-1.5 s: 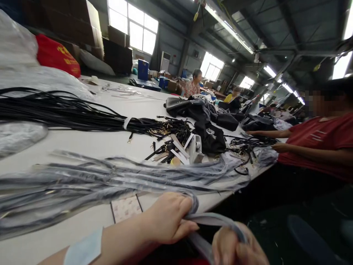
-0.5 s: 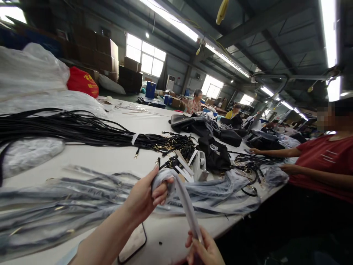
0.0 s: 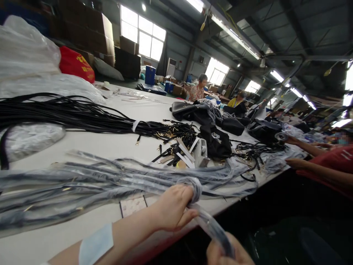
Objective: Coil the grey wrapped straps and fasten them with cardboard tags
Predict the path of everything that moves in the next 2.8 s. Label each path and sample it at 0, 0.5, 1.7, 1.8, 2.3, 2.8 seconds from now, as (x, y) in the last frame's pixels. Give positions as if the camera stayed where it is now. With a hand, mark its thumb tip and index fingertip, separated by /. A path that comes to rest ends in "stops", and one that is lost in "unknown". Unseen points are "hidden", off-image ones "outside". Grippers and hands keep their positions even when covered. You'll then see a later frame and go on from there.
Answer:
grey plastic-wrapped strap: (194, 193) (199, 218) (186, 190) (185, 190) (195, 196) (184, 242)
left hand: (198, 209)/(190, 205) (202, 201)/(195, 232) (183, 170)/(190, 194) (184, 170)/(193, 188) (194, 216)/(197, 211) (201, 231)/(194, 249)
right hand: (218, 244)/(214, 263) (217, 219)/(209, 231) (196, 216)/(191, 216) (182, 221)/(179, 230) (202, 210)/(196, 229) (195, 242)/(189, 219)

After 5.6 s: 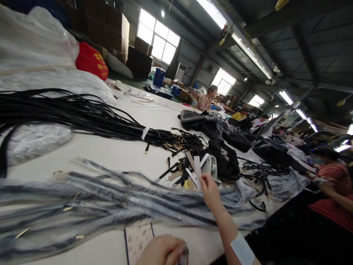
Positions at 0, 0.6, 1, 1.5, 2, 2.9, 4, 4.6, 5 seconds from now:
grey plastic-wrapped strap: (183, 257) outside outside outside (172, 250) (172, 252) outside outside outside
white cardboard tag: (197, 169) hidden hidden hidden (200, 188) (181, 262) outside outside outside
left hand: (184, 242)/(184, 261) (187, 256)/outside (187, 256)/outside (185, 248)/(188, 259) (177, 223)/(177, 229) (179, 232)/(183, 233) outside outside outside
right hand: (202, 179)/(199, 180) (195, 221)/(193, 219) (195, 218)/(193, 220) (197, 215)/(195, 218) (216, 206)/(214, 209) outside outside outside outside

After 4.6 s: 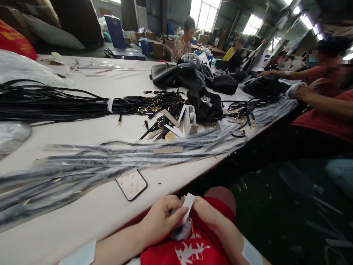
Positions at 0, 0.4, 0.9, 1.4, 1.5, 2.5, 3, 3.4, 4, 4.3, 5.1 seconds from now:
grey plastic-wrapped strap: (181, 227) (181, 222) (180, 220) (181, 225) (180, 221) (188, 221) (173, 189) (167, 183) (175, 176) (172, 168) (175, 161)
white cardboard tag: (188, 205) (185, 203) (184, 208) (181, 216) (179, 215) (185, 211) (174, 180) (165, 176) (171, 172) (172, 164) (172, 161)
left hand: (188, 207)/(181, 224) (185, 205)/(181, 217) (182, 213)/(179, 205) (181, 220)/(181, 210) (183, 223)/(181, 221) (192, 221)/(191, 221) (179, 176)/(182, 178) (169, 171)/(178, 174) (174, 166)/(182, 167) (175, 161)/(180, 158) (171, 163)/(178, 155)
right hand: (183, 197)/(184, 211) (182, 196)/(181, 204) (184, 208)/(181, 209) (181, 215)/(184, 215) (184, 214)/(180, 217) (191, 208)/(188, 210) (185, 198)/(174, 178) (199, 125)/(198, 124) (192, 128)/(195, 135) (187, 143)/(187, 149) (171, 169)/(169, 175)

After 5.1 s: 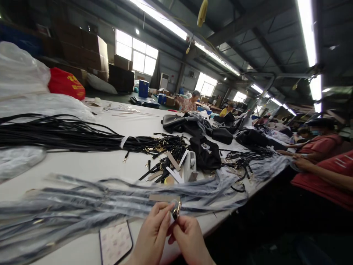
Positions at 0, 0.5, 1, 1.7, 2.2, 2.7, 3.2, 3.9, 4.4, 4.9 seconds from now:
grey plastic-wrapped strap: (174, 214) (209, 164) (215, 154) hidden hidden hidden hidden hidden hidden hidden
white cardboard tag: (172, 213) (213, 163) hidden hidden hidden hidden hidden hidden hidden hidden
brown cardboard strip: (164, 197) (164, 197) (164, 197) (174, 174) (185, 167) stops
grey plastic-wrapped strap: hidden hidden hidden hidden (176, 208) (147, 206) (293, 228) outside outside (189, 239)
left hand: (171, 217)/(178, 207) (179, 237)/(184, 218) (173, 253)/(178, 261) outside (158, 229)/(164, 208) unknown
right hand: (169, 224)/(165, 234) (208, 165)/(211, 166) (188, 208)/(187, 204) (182, 184)/(181, 177) (199, 215)/(194, 214) (227, 232)/(227, 240) (312, 258)/outside (295, 254)/(286, 256) outside/(214, 242) outside

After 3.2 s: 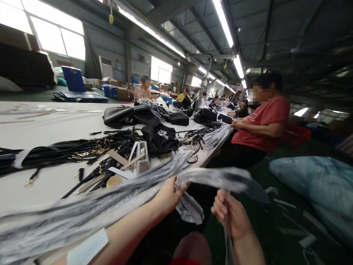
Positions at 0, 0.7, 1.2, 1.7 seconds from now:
grey plastic-wrapped strap: (212, 177) (205, 231) (132, 259) (113, 240)
left hand: (191, 190)/(188, 185) (198, 250)/outside outside (93, 254)/(120, 237)
right hand: (222, 193)/(222, 203) (223, 194)/(219, 198) (158, 249)/(157, 222) outside

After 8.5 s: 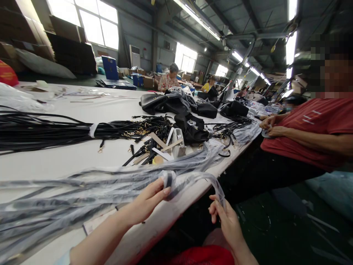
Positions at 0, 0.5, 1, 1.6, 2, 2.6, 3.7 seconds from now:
grey plastic-wrapped strap: (174, 183) (185, 200) (183, 215) (182, 210) (181, 234) (185, 217) (193, 204)
left hand: (172, 189)/(174, 193) (186, 226)/(181, 227) (190, 223)/(192, 227) (184, 219)/(186, 227) (184, 232)/(177, 256) (179, 209)/(174, 220) (187, 220)/(185, 232)
right hand: (217, 201)/(211, 199) (211, 227)/(206, 196) (197, 252)/(191, 211) (186, 232)/(184, 208) (190, 254)/(184, 239) (192, 213)/(195, 235) (203, 197)/(201, 199)

